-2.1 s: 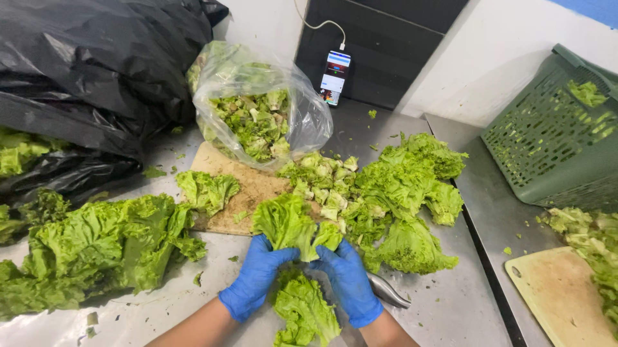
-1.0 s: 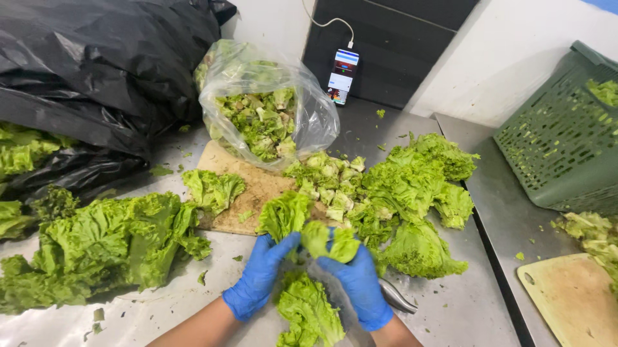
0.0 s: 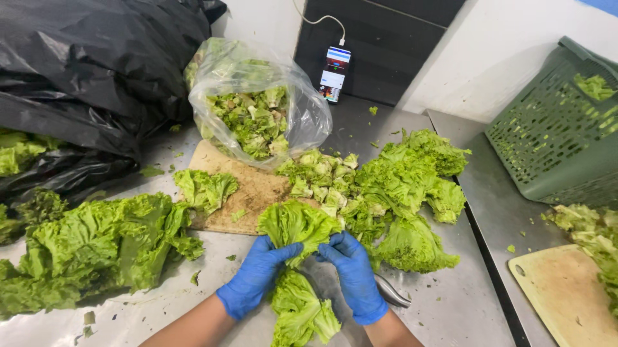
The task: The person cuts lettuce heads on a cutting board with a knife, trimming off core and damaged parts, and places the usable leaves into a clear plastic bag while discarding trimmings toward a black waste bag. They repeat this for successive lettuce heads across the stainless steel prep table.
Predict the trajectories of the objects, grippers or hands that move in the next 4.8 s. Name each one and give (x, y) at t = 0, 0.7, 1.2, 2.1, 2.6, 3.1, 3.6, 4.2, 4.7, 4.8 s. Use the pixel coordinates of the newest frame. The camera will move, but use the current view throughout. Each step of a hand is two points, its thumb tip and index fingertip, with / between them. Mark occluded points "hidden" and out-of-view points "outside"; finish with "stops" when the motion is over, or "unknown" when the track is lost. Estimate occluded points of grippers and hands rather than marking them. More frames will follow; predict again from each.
handful of green lettuce leaves: (295, 226) (293, 237) (297, 236) (285, 229) (275, 225) (269, 223) (266, 216) (301, 233) (284, 229) (279, 225)
left hand: (298, 248)/(300, 230) (301, 252)/(304, 235) (304, 247)/(308, 234) (297, 254)/(295, 230) (287, 247)/(287, 226) (277, 228)/(289, 215) (285, 232)/(292, 220) (300, 244)/(308, 229) (296, 255)/(298, 231) (292, 250)/(294, 228)
right hand: (324, 249)/(328, 246) (312, 259)/(314, 240) (328, 251)/(334, 244) (327, 251)/(337, 228) (331, 244)/(337, 223) (331, 251)/(329, 222) (323, 273)/(316, 248) (322, 248)/(324, 234) (322, 251)/(328, 239) (323, 246)/(330, 233)

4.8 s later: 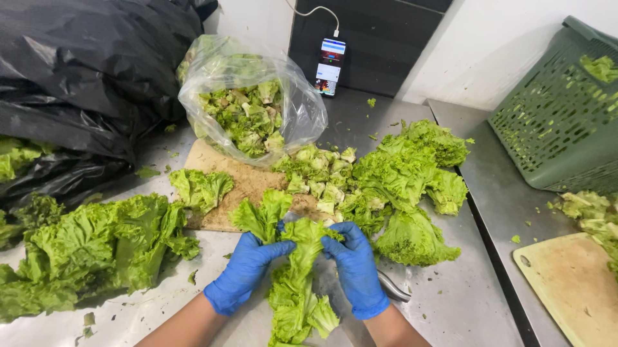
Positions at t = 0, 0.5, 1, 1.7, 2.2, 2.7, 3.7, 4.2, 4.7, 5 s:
handful of green lettuce leaves: (277, 222) (274, 218) (274, 215) (272, 220) (285, 226) (268, 213) (304, 238) (301, 236) (288, 242) (289, 247)
left hand: (290, 246)/(292, 224) (287, 241)/(287, 216) (286, 237)/(291, 219) (293, 249)/(292, 222) (295, 246)/(297, 232) (283, 227)/(300, 225) (303, 249)/(307, 238) (299, 249)/(297, 217) (299, 250)/(303, 239) (306, 259)/(311, 250)
right hand: (322, 241)/(329, 228) (327, 242)/(329, 233) (327, 250)/(332, 238) (311, 264)/(301, 239) (324, 246)/(321, 235) (351, 238)/(348, 232) (323, 245)/(333, 223) (324, 248)/(326, 228) (322, 252)/(323, 228) (320, 252)/(317, 245)

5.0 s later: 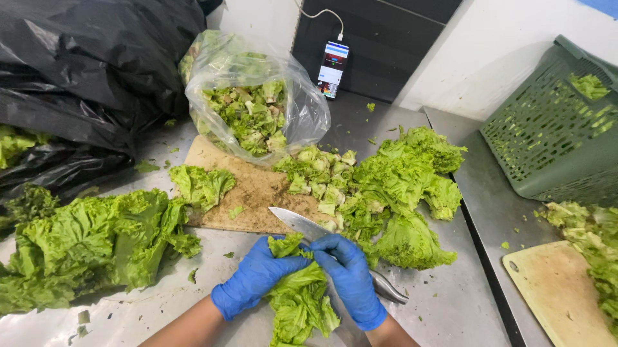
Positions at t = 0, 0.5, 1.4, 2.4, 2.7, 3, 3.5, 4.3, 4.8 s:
handful of green lettuce leaves: (288, 248) (283, 249) (274, 221) (312, 238) (310, 243) (308, 249) (310, 241) hidden hidden
small stack of lettuce leaves: (300, 305) (300, 305) (300, 305) (300, 305) (300, 305) (300, 305) (300, 305) (295, 306) (315, 263)
left hand: (305, 260)/(309, 251) (301, 261)/(305, 250) (269, 220)/(286, 209) (282, 223)/(296, 228) (302, 246)/(307, 232) (304, 252)/(310, 241) (303, 255)/(304, 219) (269, 213)/(248, 181) (273, 206)/(257, 181)
right hand: (318, 254)/(316, 247) (312, 259)/(312, 251) (322, 270)/(313, 253) (331, 241)/(332, 225) (320, 250)/(317, 232) (318, 257)/(320, 227) (323, 249)/(334, 221) outside/(291, 275) (319, 272)/(312, 249)

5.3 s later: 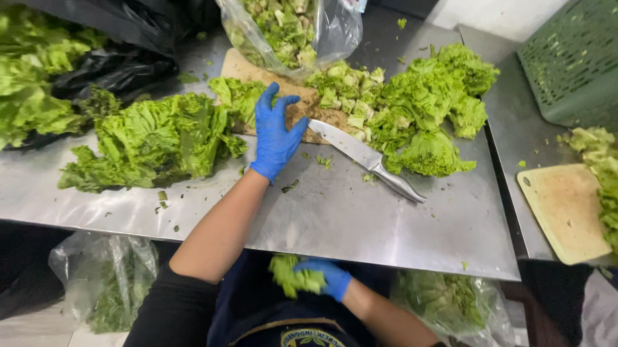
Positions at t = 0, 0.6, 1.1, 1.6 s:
steel chef's knife: (365, 156) (365, 156) (374, 155) (379, 156)
left hand: (313, 114)/(301, 87) (279, 121)/(265, 83) (221, 151)/(183, 100) (205, 155)/(214, 113)
right hand: (283, 262)/(269, 248) (310, 299)/(297, 278) (359, 175)/(365, 145) (364, 178)/(370, 141)

